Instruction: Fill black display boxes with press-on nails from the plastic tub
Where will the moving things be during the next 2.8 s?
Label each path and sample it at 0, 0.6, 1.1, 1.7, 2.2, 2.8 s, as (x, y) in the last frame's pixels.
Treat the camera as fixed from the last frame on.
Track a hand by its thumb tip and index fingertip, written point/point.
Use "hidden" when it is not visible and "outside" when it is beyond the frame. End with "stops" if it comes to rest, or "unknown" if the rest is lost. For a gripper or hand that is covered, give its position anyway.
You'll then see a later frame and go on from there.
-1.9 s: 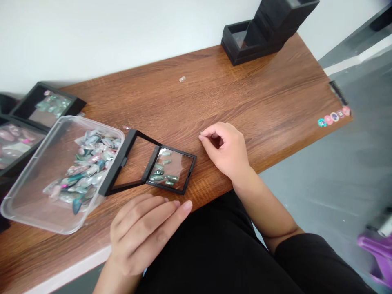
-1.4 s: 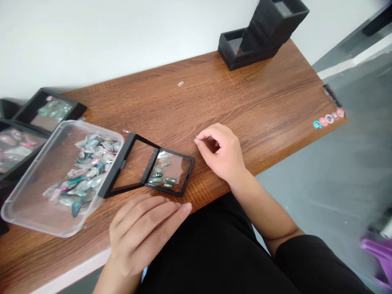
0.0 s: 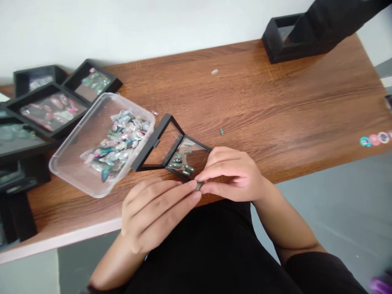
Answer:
green press-on nail: (199, 186) (197, 190) (201, 187) (196, 164) stops
left hand: (190, 202)/(198, 197) (192, 208)/(199, 210) (199, 207)/(206, 209) (184, 205)/(188, 192) (185, 197)/(188, 187) (187, 199)/(189, 189)
right hand: (199, 193)/(199, 185) (198, 200)/(194, 188) (202, 195)/(195, 186) (198, 167)/(193, 164) (226, 141)/(223, 128) (227, 140)/(229, 137)

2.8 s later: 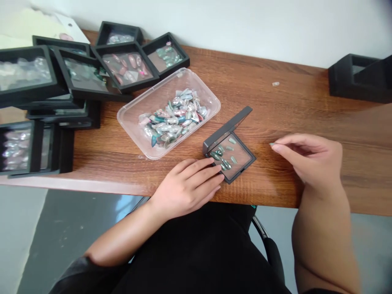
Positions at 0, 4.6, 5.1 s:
right hand: (273, 147)/(277, 145) (278, 151)/(270, 152) (278, 158)/(269, 158)

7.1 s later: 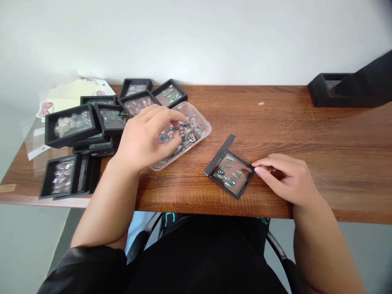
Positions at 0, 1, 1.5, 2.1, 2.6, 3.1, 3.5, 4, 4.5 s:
shiny green press-on nail: hidden (183, 120) (186, 128) (185, 142) (219, 191) (240, 219) (242, 212) (238, 210) (239, 212)
left hand: (177, 132)/(184, 123) (183, 130)/(186, 116) (184, 135)/(184, 128) (186, 152)/(178, 153) (208, 199)/(207, 206) (233, 226)/(236, 227) (236, 223)/(240, 219) (234, 220)/(239, 213) (234, 218)/(230, 217)
right hand: (257, 170)/(255, 170) (256, 172)/(254, 172) (255, 172)/(254, 171) (255, 172)/(253, 171) (258, 171)/(256, 170) (258, 175)/(253, 174) (247, 237)/(237, 198) (236, 215)/(234, 205) (236, 218)/(233, 207)

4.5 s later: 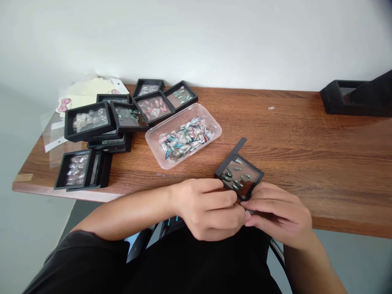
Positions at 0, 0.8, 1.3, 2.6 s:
open black display box: (239, 171) (239, 171) (237, 167) (240, 163)
shiny green press-on nail: (248, 214) (255, 169) (253, 170) (249, 164)
left hand: (243, 220)/(239, 219) (237, 209)/(238, 206) (234, 198)/(238, 197) (222, 163)/(237, 142)
right hand: (244, 221)/(243, 209) (254, 174)/(253, 170) (253, 175)/(250, 169) (247, 175)/(242, 171)

